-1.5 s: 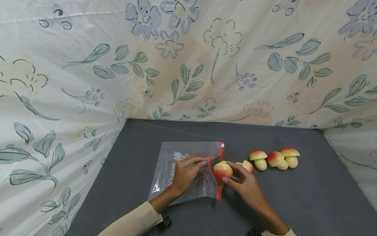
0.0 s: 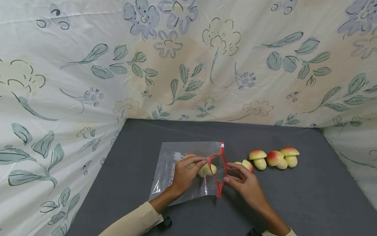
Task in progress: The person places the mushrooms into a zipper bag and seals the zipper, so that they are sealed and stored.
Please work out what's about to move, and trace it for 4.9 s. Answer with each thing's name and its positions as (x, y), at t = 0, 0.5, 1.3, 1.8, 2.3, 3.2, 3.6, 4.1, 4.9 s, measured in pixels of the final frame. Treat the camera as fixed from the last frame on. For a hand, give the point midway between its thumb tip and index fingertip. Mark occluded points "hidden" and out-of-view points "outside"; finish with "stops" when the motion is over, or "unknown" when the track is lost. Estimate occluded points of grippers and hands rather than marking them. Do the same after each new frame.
right hand: (227, 172) (229, 171) (237, 169) (242, 168) (246, 167) (246, 165) stops

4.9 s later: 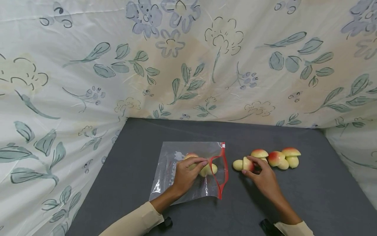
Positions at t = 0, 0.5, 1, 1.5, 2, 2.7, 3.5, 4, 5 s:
red-capped yellow mushroom: (244, 165) (244, 166) (243, 166) (243, 167) (241, 167) (238, 168) (230, 171) (227, 171) (220, 172)
right hand: (247, 164) (248, 164) (247, 165) (247, 164) (246, 165) (244, 166) (236, 170) (233, 170) (224, 171)

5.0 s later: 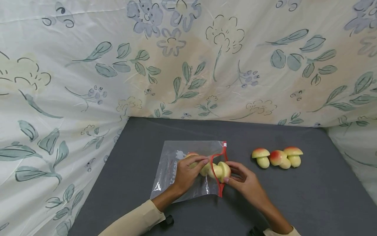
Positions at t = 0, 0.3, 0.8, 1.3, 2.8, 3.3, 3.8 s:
red-capped yellow mushroom: (221, 171) (219, 172) (217, 176) stops
right hand: (226, 170) (224, 171) (224, 173) (222, 175) (259, 163) (275, 157) (289, 152)

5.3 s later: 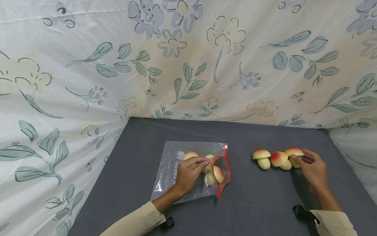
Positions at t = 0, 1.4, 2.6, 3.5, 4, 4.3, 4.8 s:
red-capped yellow mushroom: (295, 157) (297, 158) (296, 155) (285, 151) (276, 154) (268, 159) (257, 162)
right hand: (302, 152) (304, 155) (302, 152) (291, 149) (281, 151) (274, 156) (262, 160)

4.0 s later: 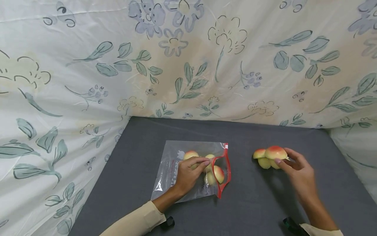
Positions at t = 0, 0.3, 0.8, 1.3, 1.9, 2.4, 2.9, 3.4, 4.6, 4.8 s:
red-capped yellow mushroom: (276, 156) (268, 161) (256, 163) (247, 165) (236, 167) (229, 168) (225, 168) (221, 169) (218, 173) (216, 172)
right hand: (282, 153) (274, 158) (262, 162) (252, 165) (241, 166) (234, 167) (230, 167) (224, 168) (224, 171) (224, 172)

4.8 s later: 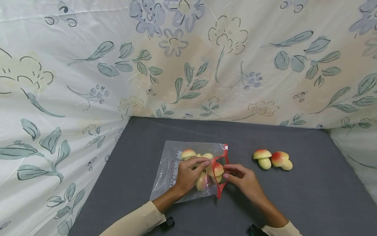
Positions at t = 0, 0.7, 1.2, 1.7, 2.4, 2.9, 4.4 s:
right hand: (225, 171) (232, 170) (241, 168) (251, 164) (268, 161) (282, 157) (287, 156)

